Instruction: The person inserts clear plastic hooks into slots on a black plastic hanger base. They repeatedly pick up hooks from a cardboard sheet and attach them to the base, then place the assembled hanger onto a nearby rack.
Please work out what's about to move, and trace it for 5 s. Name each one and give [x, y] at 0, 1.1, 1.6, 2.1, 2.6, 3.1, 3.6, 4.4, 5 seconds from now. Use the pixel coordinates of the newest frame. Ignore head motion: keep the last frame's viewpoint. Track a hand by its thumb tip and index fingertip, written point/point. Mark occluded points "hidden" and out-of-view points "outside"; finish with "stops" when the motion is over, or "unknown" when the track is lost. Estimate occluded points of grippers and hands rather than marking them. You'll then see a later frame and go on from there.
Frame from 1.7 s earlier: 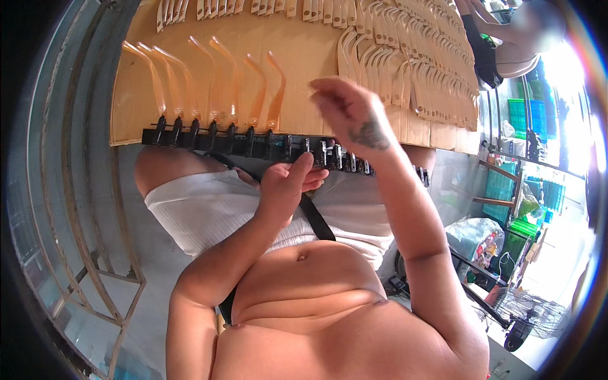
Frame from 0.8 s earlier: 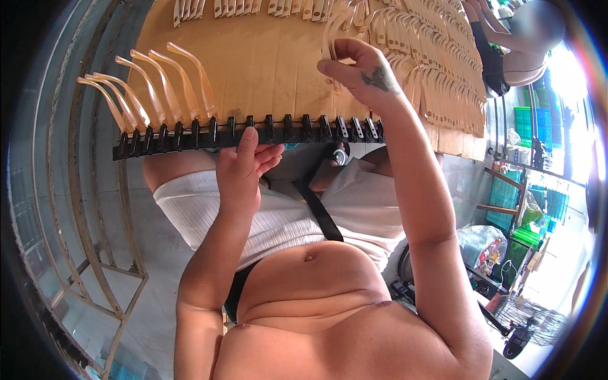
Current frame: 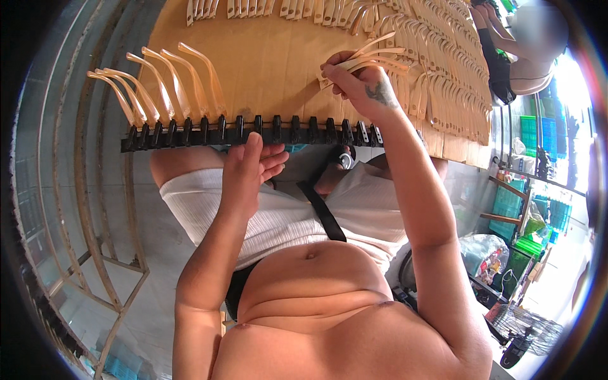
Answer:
black plastic hanger base with clips: [276, 135] [293, 127] [293, 127] [293, 127] [276, 126] [271, 126] [269, 128] [256, 124] [256, 122]
bunch of four clear amber hooks: [364, 60] [312, 185] [268, 170] [310, 100] [303, 69] [268, 68] [251, 67] [272, 73] [259, 75]
left hand: [252, 133]/[266, 144] [281, 221]/[301, 154] [293, 156]/[283, 147] [217, 152]/[229, 145] [250, 126]/[257, 140] [238, 126]/[249, 138] [236, 129]/[245, 143] [258, 127]/[269, 142] [255, 128]/[268, 144]
right hand: [329, 68]/[328, 69] [306, 247]/[302, 247] [280, 197]/[266, 198] [302, 110]/[295, 95] [287, 89]/[289, 88] [254, 89]/[258, 85] [244, 93]/[259, 95] [263, 93]/[269, 89] [260, 98]/[276, 93]

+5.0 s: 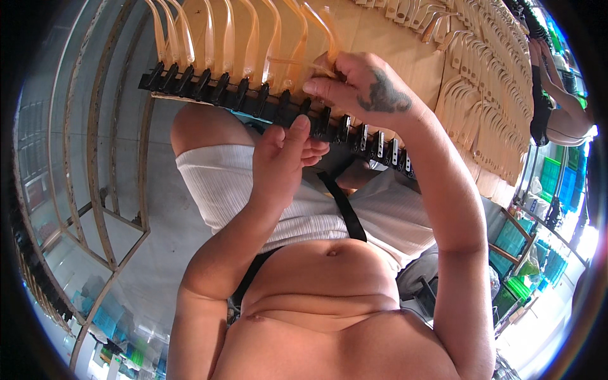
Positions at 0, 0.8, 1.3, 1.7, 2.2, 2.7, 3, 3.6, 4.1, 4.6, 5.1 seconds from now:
black plastic hanger base with clips: [304, 115] [320, 123] [320, 123] [322, 122] [323, 122] [330, 134] [319, 129] [310, 124] stops
bunch of four clear amber hooks: [318, 62] [338, 70] [351, 75] [372, 85] [366, 78] [315, 64] [305, 52] [304, 44] stops
pair of clear amber hooks: hidden hidden hidden hidden hidden [440, 106] [440, 106] [390, 75] [394, 55] [418, 36] [441, 94]
bunch of three clear amber hooks: hidden hidden hidden hidden hidden [454, 112] [458, 108] [395, 85] [405, 71] [418, 81] [418, 81]
left hand: [299, 119]/[309, 139] [317, 125]/[324, 142] [329, 130]/[337, 154] [343, 132]/[349, 153] [342, 133]/[348, 151] [352, 144]/[357, 165] [333, 137]/[337, 161] [329, 132]/[332, 156] [328, 135]/[338, 158] [333, 136]/[336, 154] [333, 134]/[342, 150]
right hand: [313, 88]/[330, 85] [334, 94]/[335, 87] [365, 92]/[360, 78] [368, 87]/[364, 88] [361, 91]/[353, 88] [461, 111]/[464, 117] [443, 108]/[469, 106] [408, 102]/[406, 77] [417, 72]/[420, 58] [432, 61]/[434, 60] [409, 94]/[401, 77]

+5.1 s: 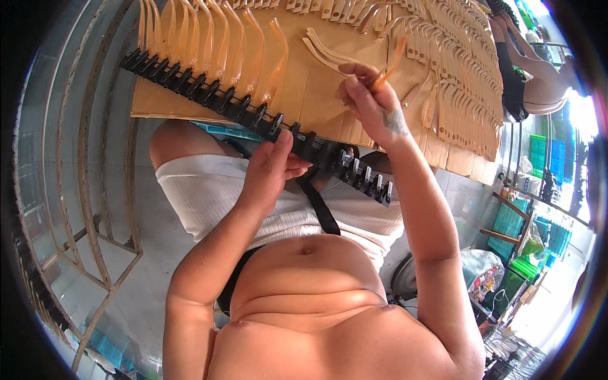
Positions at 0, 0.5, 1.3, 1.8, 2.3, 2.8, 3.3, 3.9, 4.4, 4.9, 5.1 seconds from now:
black plastic hanger base with clips: [256, 122] [241, 114] [240, 114] [239, 112] [236, 111] [231, 107] [225, 105] [217, 102] stops
bunch of four clear amber hooks: [250, 55] [235, 49] [234, 53] [233, 50] [231, 51] [227, 47] [221, 46] [211, 46] stops
pair of clear amber hooks: [382, 76] [323, 81] [305, 80] [314, 84] [303, 82] [263, 60] stops
bunch of three clear amber hooks: [332, 57] [332, 57] [332, 57] [332, 57] [332, 57] [354, 45] [390, 77] [328, 89] [313, 99] [337, 96] [343, 98]
left hand: [283, 131]/[299, 147] [272, 126]/[284, 138] [271, 127]/[283, 142] [290, 135]/[298, 149] [286, 134]/[295, 149] [277, 133]/[287, 148] [292, 138]/[301, 152] [280, 134]/[288, 147] stops
right hand: [349, 82]/[342, 70] [299, 98]/[295, 88] [288, 103]/[288, 102] [310, 108]/[308, 104] [320, 99]/[317, 90] [358, 68]/[362, 49] [365, 90]/[365, 82] [301, 107]/[300, 99] [295, 116]/[296, 103] [314, 110]/[319, 107] [324, 105]/[326, 102]

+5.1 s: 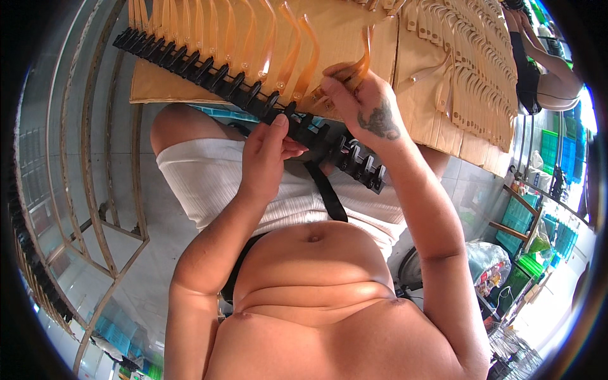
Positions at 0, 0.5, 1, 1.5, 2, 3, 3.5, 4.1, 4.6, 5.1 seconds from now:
black plastic hanger base with clips: [217, 81] [215, 80] [212, 78] [211, 77] [203, 74] [201, 71] [204, 71] [205, 69] [196, 65] [193, 66]
bunch of four clear amber hooks: [207, 27] [208, 26] [205, 25] [204, 23] [206, 18] [196, 17] [198, 17] [203, 17] [198, 13] [193, 12]
pair of clear amber hooks: [262, 36] [261, 36] [259, 36] [255, 35] [260, 38] [243, 29] [243, 30] [244, 31] [240, 31] [235, 27]
bunch of three clear amber hooks: [351, 73] [347, 77] [372, 87] [352, 87] [311, 61] [312, 55] [312, 55] [313, 57] [295, 47] [296, 50]
single clear amber hook: [431, 67] [431, 67] [431, 67] [431, 67] [428, 73] [390, 75] [362, 78] [357, 76] [331, 63] [333, 67]
bunch of three clear amber hooks: hidden hidden hidden hidden hidden [449, 91] [449, 91] [449, 91] [447, 91] [424, 79]
left hand: [277, 116]/[295, 129] [298, 127]/[310, 145] [296, 121]/[309, 142] [315, 135]/[321, 157] [300, 124]/[309, 145] [318, 129]/[324, 153] [323, 133]/[327, 154] [322, 131]/[332, 154] [305, 120]/[315, 142] [306, 124]/[316, 142]
right hand: [331, 83]/[333, 81] [326, 95]/[327, 92] [345, 102]/[344, 93] [331, 106]/[333, 103] [423, 72]/[433, 80] [365, 91]/[362, 82] [344, 108]/[346, 105] [342, 113]/[345, 105] [453, 94]/[468, 97] [421, 93]/[428, 91]

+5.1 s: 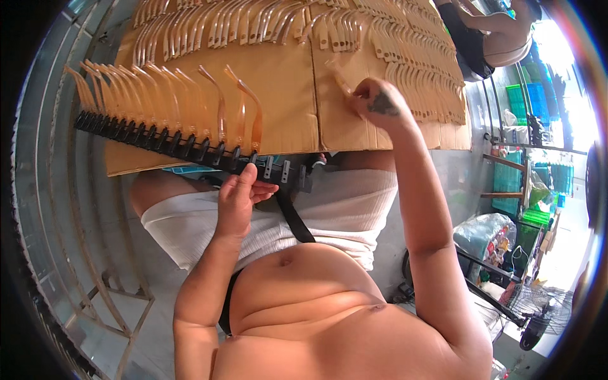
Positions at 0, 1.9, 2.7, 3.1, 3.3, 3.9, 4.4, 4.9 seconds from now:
black plastic hanger base with clips: [147, 141] [116, 156] [159, 145] stops
bunch of four clear amber hooks: [136, 95] hidden [138, 99] [139, 102] [140, 103] stops
bunch of three clear amber hooks: [347, 88] [354, 119] [285, 115] [282, 112] [280, 111] [311, 121] [305, 133] [295, 128]
left hand: [249, 165]/[264, 178] [274, 197]/[272, 180] [266, 171]/[277, 173] [264, 171]/[277, 176] [266, 172]/[275, 182] [265, 173]/[276, 183] [279, 179]/[293, 193] [279, 180]/[291, 192]
right hand: [350, 102]/[358, 97] [328, 123]/[331, 125] [274, 139]/[276, 135] [269, 138]/[275, 142] [271, 139]/[274, 138] [292, 134]/[285, 131] [294, 152]/[292, 145] [291, 152]/[291, 142]

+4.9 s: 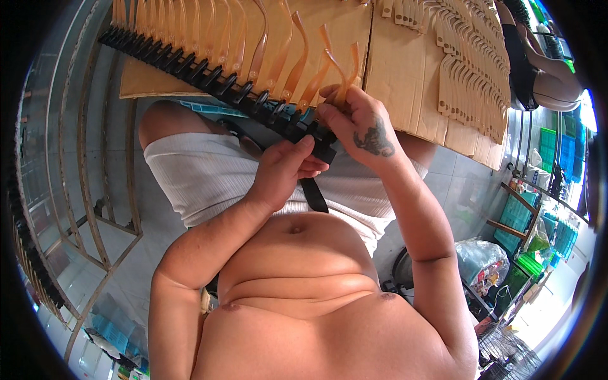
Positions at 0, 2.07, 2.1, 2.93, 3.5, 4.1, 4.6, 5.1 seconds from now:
black plastic hanger base with clips: [183, 69] [185, 70] [185, 69] [182, 73] [189, 72] [228, 92] [254, 100] [269, 93]
bunch of four clear amber hooks: [178, 24] [183, 22] [183, 21] [181, 21] [195, 19] [233, 30] [256, 44] [270, 44]
pair of clear amber hooks: [219, 30] [218, 31] [218, 30] [223, 30] [234, 32] [278, 47] [311, 61] [323, 56]
bunch of three clear amber hooks: [260, 43] [259, 44] [259, 43] [267, 45] [272, 44] [336, 70] [353, 77] [368, 70]
single clear amber hook: [301, 57] [301, 61] [301, 59] [301, 61] [308, 62] [374, 92] [389, 96] [396, 83]
bunch of three clear amber hooks: [342, 84] [357, 99] [357, 98] [338, 89] [348, 85] [405, 111] [409, 114] [418, 91]
left hand: [307, 137]/[316, 154] [323, 149]/[330, 165] [323, 150]/[329, 164] [308, 133]/[313, 132] [230, 116]/[246, 122] [190, 97]/[195, 95] [220, 102]/[221, 77] [230, 94]/[231, 56]
right hand: [328, 110]/[330, 100] [337, 120]/[335, 109] [338, 121]/[336, 108] outside/[287, 13] [411, 129]/[409, 122] [392, 170]/[384, 167] [414, 165]/[427, 159] [409, 136]/[417, 112]

